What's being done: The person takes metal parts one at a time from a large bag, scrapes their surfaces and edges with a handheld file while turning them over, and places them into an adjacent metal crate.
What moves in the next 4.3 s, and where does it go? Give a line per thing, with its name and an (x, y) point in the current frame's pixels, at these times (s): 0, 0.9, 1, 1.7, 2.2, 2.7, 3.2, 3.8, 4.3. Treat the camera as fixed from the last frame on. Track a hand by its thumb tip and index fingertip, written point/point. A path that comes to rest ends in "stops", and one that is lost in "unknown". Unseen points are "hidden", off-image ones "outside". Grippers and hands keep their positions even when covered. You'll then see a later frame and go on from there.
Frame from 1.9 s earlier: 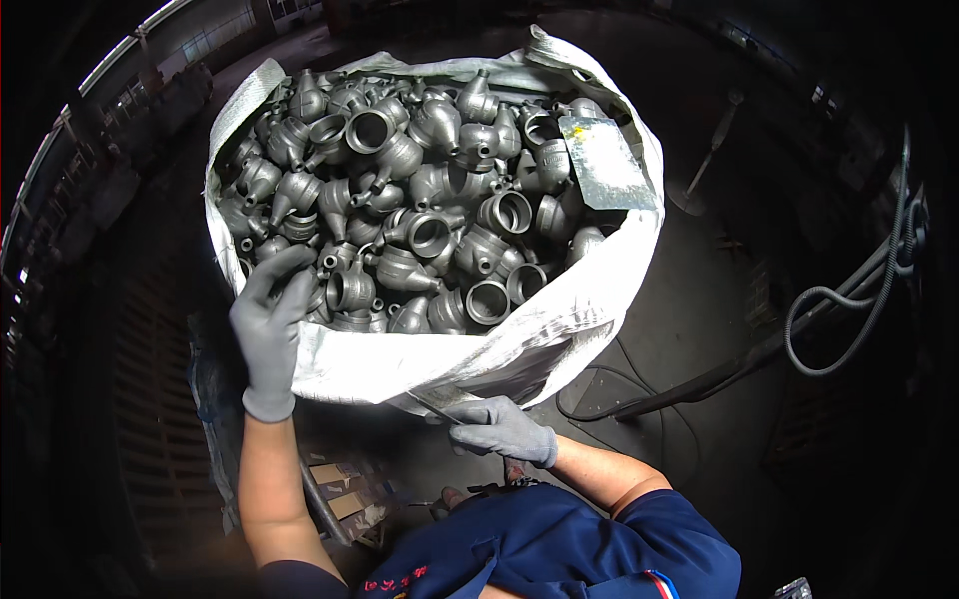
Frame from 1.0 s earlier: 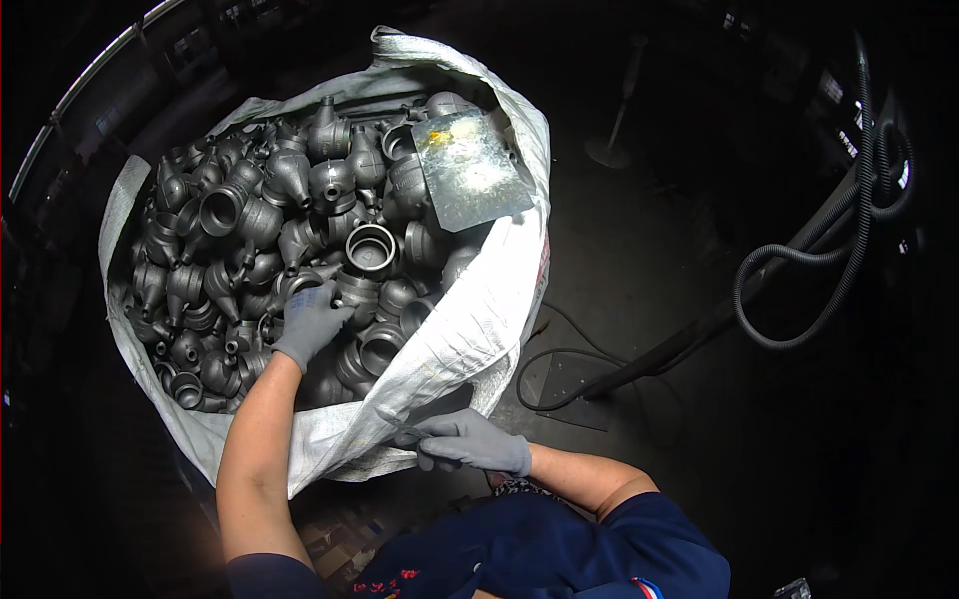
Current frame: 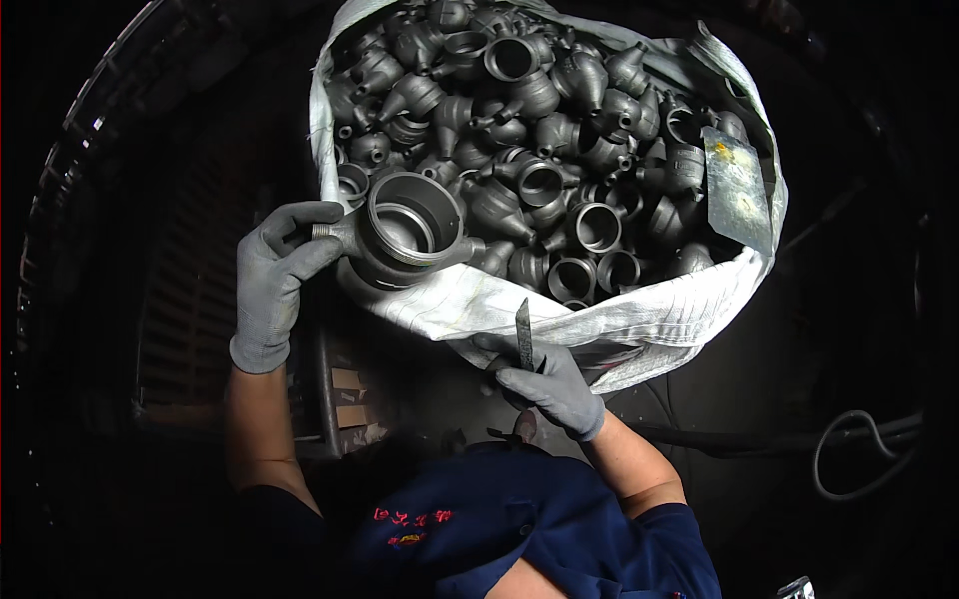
flat metal file: (524, 335) (365, 344) (367, 343) (380, 351) (381, 357) (382, 368) (375, 375) (435, 385) (489, 387)
gray cast metal fitting: (405, 232) (303, 393) (303, 393) (316, 392) (319, 404) (320, 402) (317, 388) (285, 397) hidden
left hand: (332, 242)/(336, 210) (274, 401)/(273, 389) (275, 401)/(275, 389) (280, 397)/(284, 383) (283, 389)/(294, 393) (291, 396)/(298, 373) (293, 396)/(314, 372) (266, 393)/(278, 383) (524, 202)/(537, 172)
right hand: (499, 375)/(480, 336) (353, 382)/(354, 377) (355, 380)/(355, 375) (380, 366)/(386, 395) (371, 391)/(371, 388) (383, 385)/(382, 403) (376, 396)/(369, 410) (446, 412)/(436, 410) (499, 414)/(479, 403)

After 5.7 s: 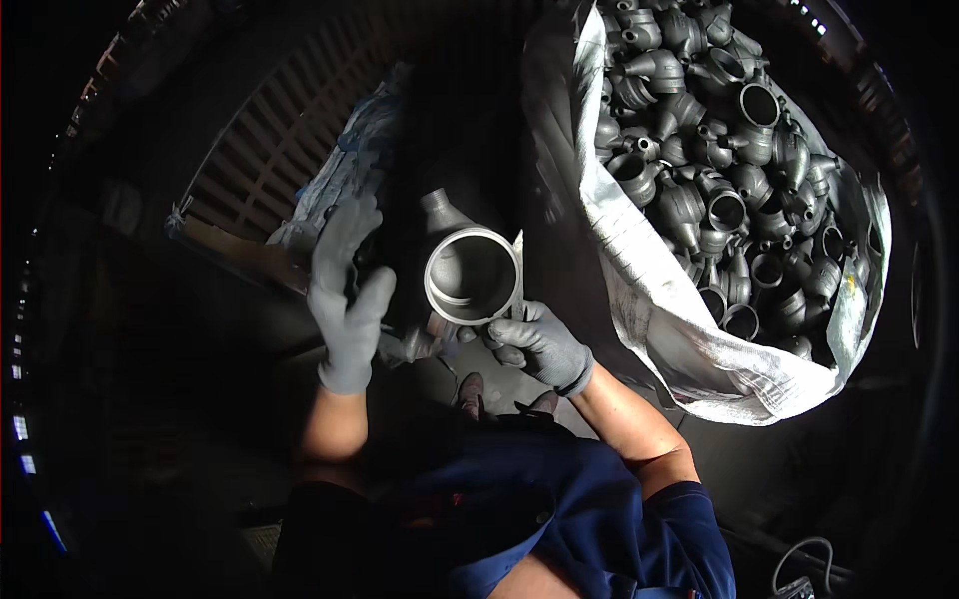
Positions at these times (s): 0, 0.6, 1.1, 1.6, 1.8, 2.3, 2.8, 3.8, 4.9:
flat metal file: (518, 270) (518, 277) (531, 275) (519, 304) (543, 285) (546, 286) (539, 288) (510, 285) (663, 349)
gray cast metal fitting: (472, 271) (439, 271) (447, 281) (446, 289) (456, 285) (473, 285) (477, 286) (431, 281) hidden
left hand: (390, 266)/(359, 203) (383, 245)/(389, 225) (394, 262)/(433, 263) (391, 281)/(432, 266) (400, 265)/(411, 248) (418, 284)/(419, 255) (422, 271)/(426, 236) (385, 247)/(382, 231) (712, 206)/(703, 165)
right hand: (496, 321)/(477, 322) (481, 317)/(481, 289) (492, 310)/(485, 289) (469, 351)/(469, 303) (504, 317)/(502, 293) (524, 308)/(504, 295) (525, 304)/(507, 326) (499, 309)/(482, 319) (665, 376)/(650, 352)

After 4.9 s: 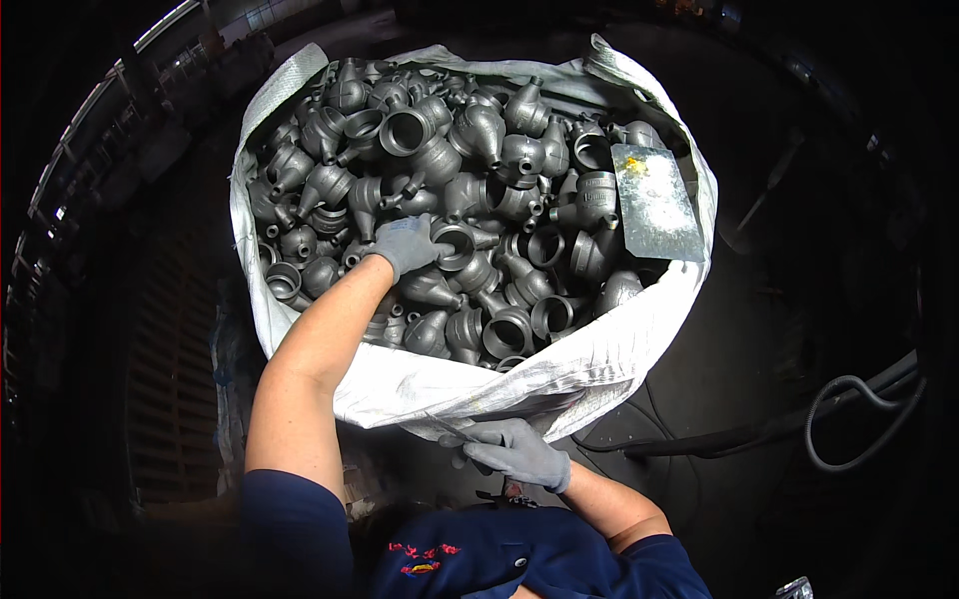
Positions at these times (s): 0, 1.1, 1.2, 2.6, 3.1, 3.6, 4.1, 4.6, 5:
flat metal file: (451, 428) (324, 422) (321, 435) (344, 434) (343, 440) (342, 452) (342, 446) (407, 452) (446, 445)
gray cast metal fitting: (451, 244) (275, 454) (281, 469) (316, 467) (317, 471) (318, 483) (259, 485) hidden hidden
gray cast metal fitting: (475, 273) (475, 273) (475, 273) (475, 273) (475, 273) (475, 273) (475, 273) (475, 273) (417, 279)
left hand: (450, 249)/(425, 218) (242, 450)/(237, 418) (221, 469)/(221, 442) (260, 485)/(260, 469) (262, 479)/(257, 462) (266, 471)/(267, 463) (217, 479)/(211, 474) (219, 409)/(214, 399) (417, 300)/(435, 275)
right hand: (467, 449)/(443, 437) (322, 466)/(312, 453) (324, 469)/(315, 462) (352, 451)/(359, 474) (348, 458)/(355, 480) (345, 477)/(345, 480) (346, 470)/(349, 481) (411, 471)/(419, 485) (446, 460)/(438, 466)

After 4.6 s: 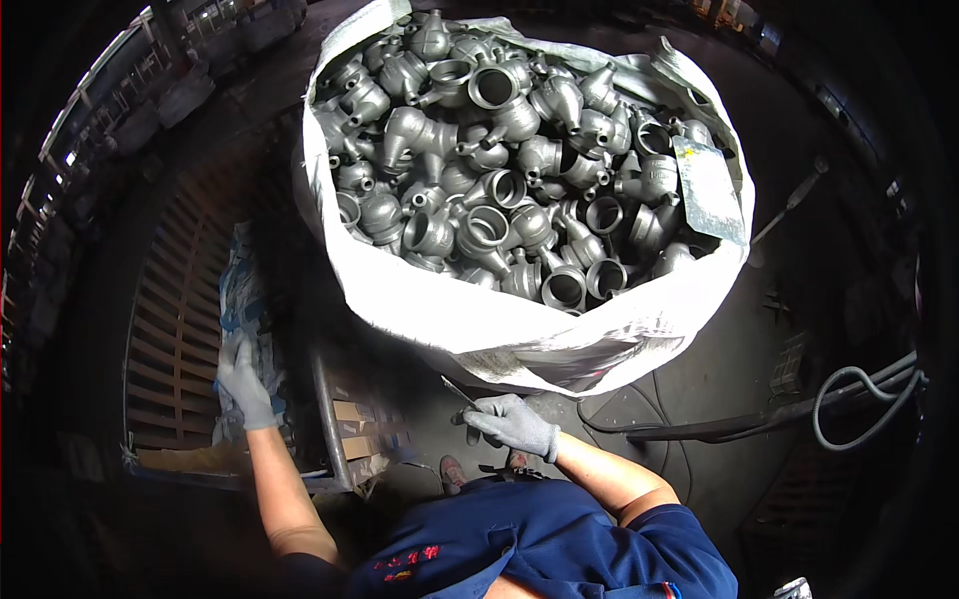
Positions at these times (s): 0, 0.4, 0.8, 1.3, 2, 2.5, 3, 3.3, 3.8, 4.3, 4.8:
flat metal file: (460, 394) (500, 389) (525, 378) (438, 330) (383, 379) (402, 376) (402, 386) (405, 385) (389, 391) (534, 376) (595, 369)
gray cast metal fitting: (482, 232) (477, 229) (479, 238) (357, 340) (336, 412) (352, 405) (358, 408) (350, 415) (338, 425) (275, 416) hidden
left hand: (246, 343)/(241, 332) (482, 245)/(500, 224) (471, 245)/(472, 233) (347, 383)/(344, 356) (281, 416)/(286, 389) (290, 423)/(285, 384) (310, 437)/(294, 388) (298, 425)/(283, 394) (288, 407)/(287, 401) (253, 402)/(249, 396) (536, 279)/(535, 251)
right hand: (464, 413)/(467, 430) (501, 404)/(489, 411) (523, 398)/(506, 405) (445, 368)/(409, 379) (388, 405)/(386, 426) (409, 394)/(398, 413) (412, 398)/(412, 422) (404, 406)/(391, 414) (390, 405)/(381, 436) (517, 389)/(499, 358) (608, 360)/(614, 354)

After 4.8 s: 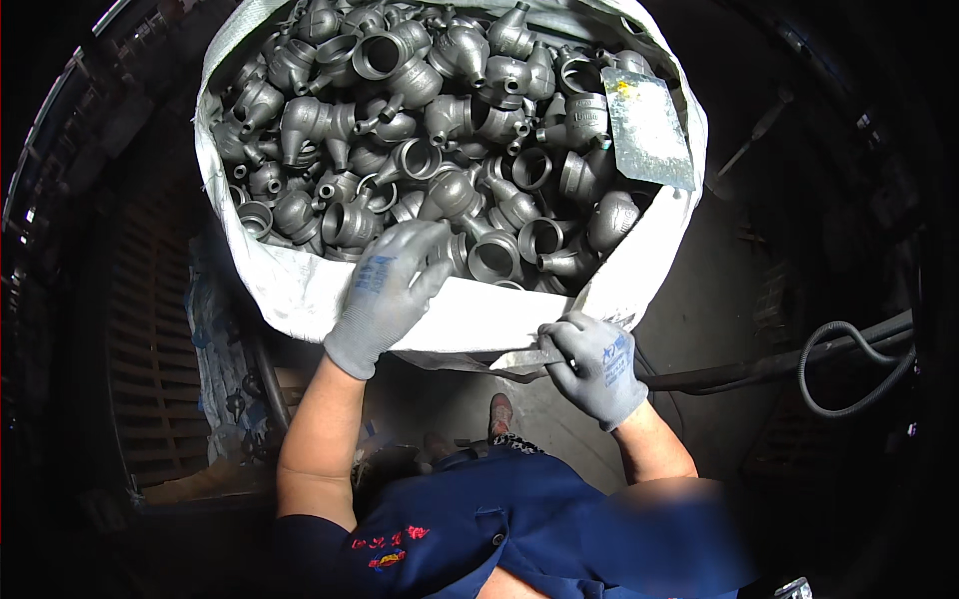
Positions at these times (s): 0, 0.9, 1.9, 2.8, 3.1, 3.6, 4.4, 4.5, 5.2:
flat metal file: (527, 358) (528, 371) (370, 271) (290, 335) (295, 370) (314, 359) (332, 363) (333, 363) (276, 362)
gray cast metal fitting: hidden (545, 262) (284, 322) (261, 409) (260, 387) (263, 395) (276, 407) (279, 409) (245, 398)
left hand: (444, 265)/(442, 233) (553, 275)/(545, 257) (236, 373)/(230, 354) (234, 412)/(252, 384) (250, 404)/(246, 389) (241, 407)/(241, 387) (242, 435)/(224, 397) (244, 439)/(225, 399) (234, 429)/(235, 390)
right hand: (542, 345)/(548, 338) (541, 363)/(533, 347) (351, 320)/(345, 306) (284, 382)/(285, 376) (298, 417)/(295, 405) (310, 412)/(306, 393) (335, 399)/(322, 393) (335, 398)/(324, 392) (309, 403)/(294, 382)

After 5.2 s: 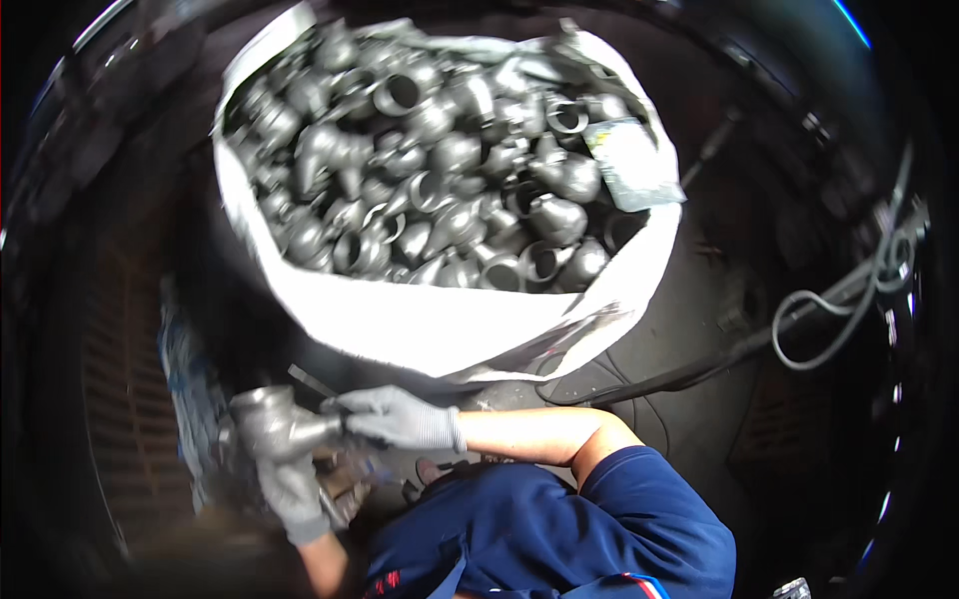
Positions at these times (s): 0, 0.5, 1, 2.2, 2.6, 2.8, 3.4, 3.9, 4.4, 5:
flat metal file: (313, 383) (622, 195) (659, 182) (521, 319) (368, 421) (349, 435) (354, 437) (377, 385) (387, 398) (399, 401)
gray cast metal fitting: (276, 424) (334, 325) (421, 293) (384, 340) (309, 421) (306, 436) (315, 435) (325, 433) (345, 420) (356, 422)
left hand: (263, 459)/(258, 418) (273, 366)/(309, 308) (374, 301)/(401, 271) (397, 390)/(347, 318) (341, 459)/(276, 405) (339, 476)/(272, 418) (346, 475)/(284, 410) (352, 472)/(295, 409) (355, 444)/(327, 398) (369, 445)/(334, 400)
right hand: (353, 423)/(331, 404) (643, 246)/(633, 205) (689, 198)/(676, 191) (559, 320)/(524, 305) (422, 413)/(384, 402) (404, 419)/(365, 413) (419, 422)/(364, 416) (406, 412)/(377, 391) (389, 435)/(385, 426) (400, 436)/(399, 426)

